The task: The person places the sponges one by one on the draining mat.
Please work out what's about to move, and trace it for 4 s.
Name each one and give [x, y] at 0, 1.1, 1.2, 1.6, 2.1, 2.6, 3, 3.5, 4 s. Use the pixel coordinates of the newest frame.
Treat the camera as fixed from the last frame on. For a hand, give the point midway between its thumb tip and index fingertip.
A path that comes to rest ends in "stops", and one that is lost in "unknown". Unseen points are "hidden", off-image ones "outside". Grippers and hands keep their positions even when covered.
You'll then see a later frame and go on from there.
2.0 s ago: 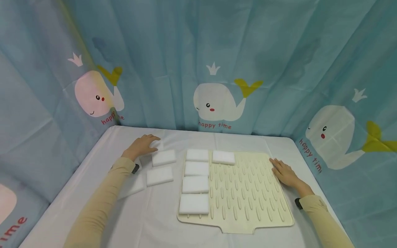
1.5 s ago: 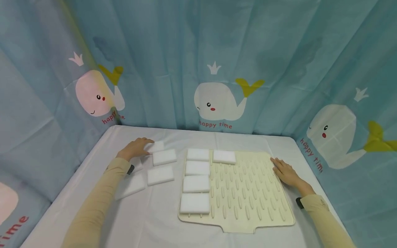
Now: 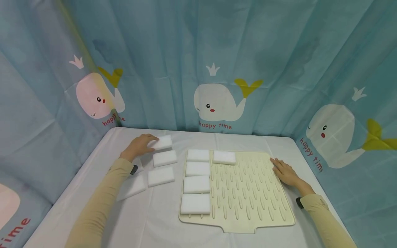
white rectangular sponge: [160, 143] [181, 148] [183, 148] [196, 151] [210, 158] [223, 165] [227, 170] stops
left hand: [151, 146] [173, 150] [175, 151] [187, 155] [202, 161] [214, 168] [219, 173] [219, 175] [216, 173]

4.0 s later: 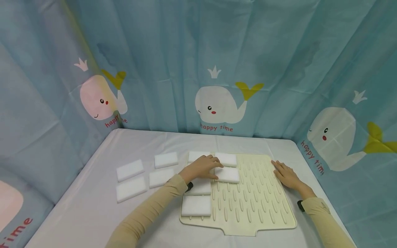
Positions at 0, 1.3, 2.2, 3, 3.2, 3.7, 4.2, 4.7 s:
white rectangular sponge: [130, 170] [130, 170] [130, 170] [130, 170] [130, 170] [140, 167] [143, 164] [153, 161]
left hand: [217, 175] [183, 159] [158, 160] [139, 167] [137, 167] [132, 168] [135, 164] [145, 161]

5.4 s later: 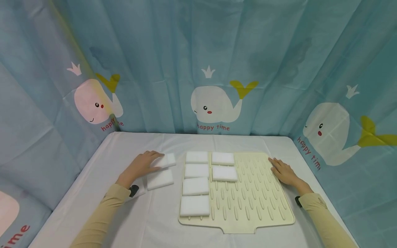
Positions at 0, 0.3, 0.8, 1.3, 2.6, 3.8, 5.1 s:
white rectangular sponge: [156, 163] [162, 162] [175, 164] [190, 168] [220, 183] [227, 189] [225, 189]
left hand: [157, 163] [164, 163] [176, 164] [192, 168] [223, 185] [231, 192] [197, 179]

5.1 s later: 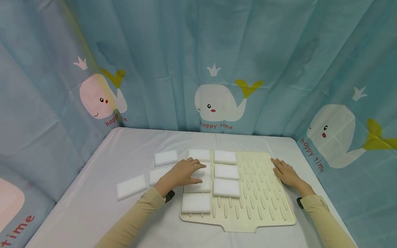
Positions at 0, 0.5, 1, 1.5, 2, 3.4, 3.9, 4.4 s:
white rectangular sponge: [131, 187] [131, 187] [131, 187] [131, 187] [131, 187] [150, 178] [163, 174] [177, 178]
left hand: [200, 176] [179, 175] [162, 175] [146, 180] [135, 185] [148, 177] [164, 175] [177, 178]

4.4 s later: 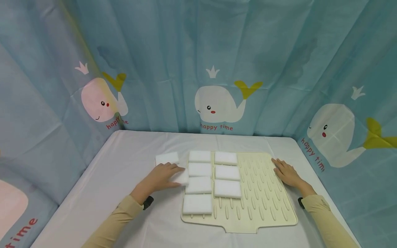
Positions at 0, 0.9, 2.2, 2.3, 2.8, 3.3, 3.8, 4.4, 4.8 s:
white rectangular sponge: [177, 178] [200, 185] [235, 209] [235, 209] [234, 211] [234, 211] [231, 209] stops
left hand: [178, 179] [201, 187] [238, 210] [237, 211] [237, 213] [237, 213] [220, 196] [194, 180] [179, 179]

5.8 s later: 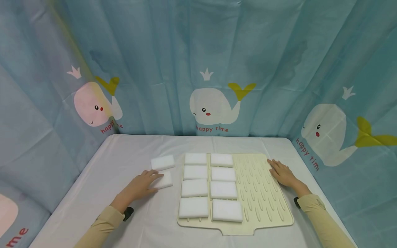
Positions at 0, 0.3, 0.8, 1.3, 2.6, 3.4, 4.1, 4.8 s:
white rectangular sponge: [162, 180] [162, 180] [164, 177] [170, 174] [206, 172] [221, 173] [236, 174] [247, 173]
left hand: [155, 184] [155, 184] [159, 181] [165, 177] [201, 176] [216, 176] [232, 176] [244, 176]

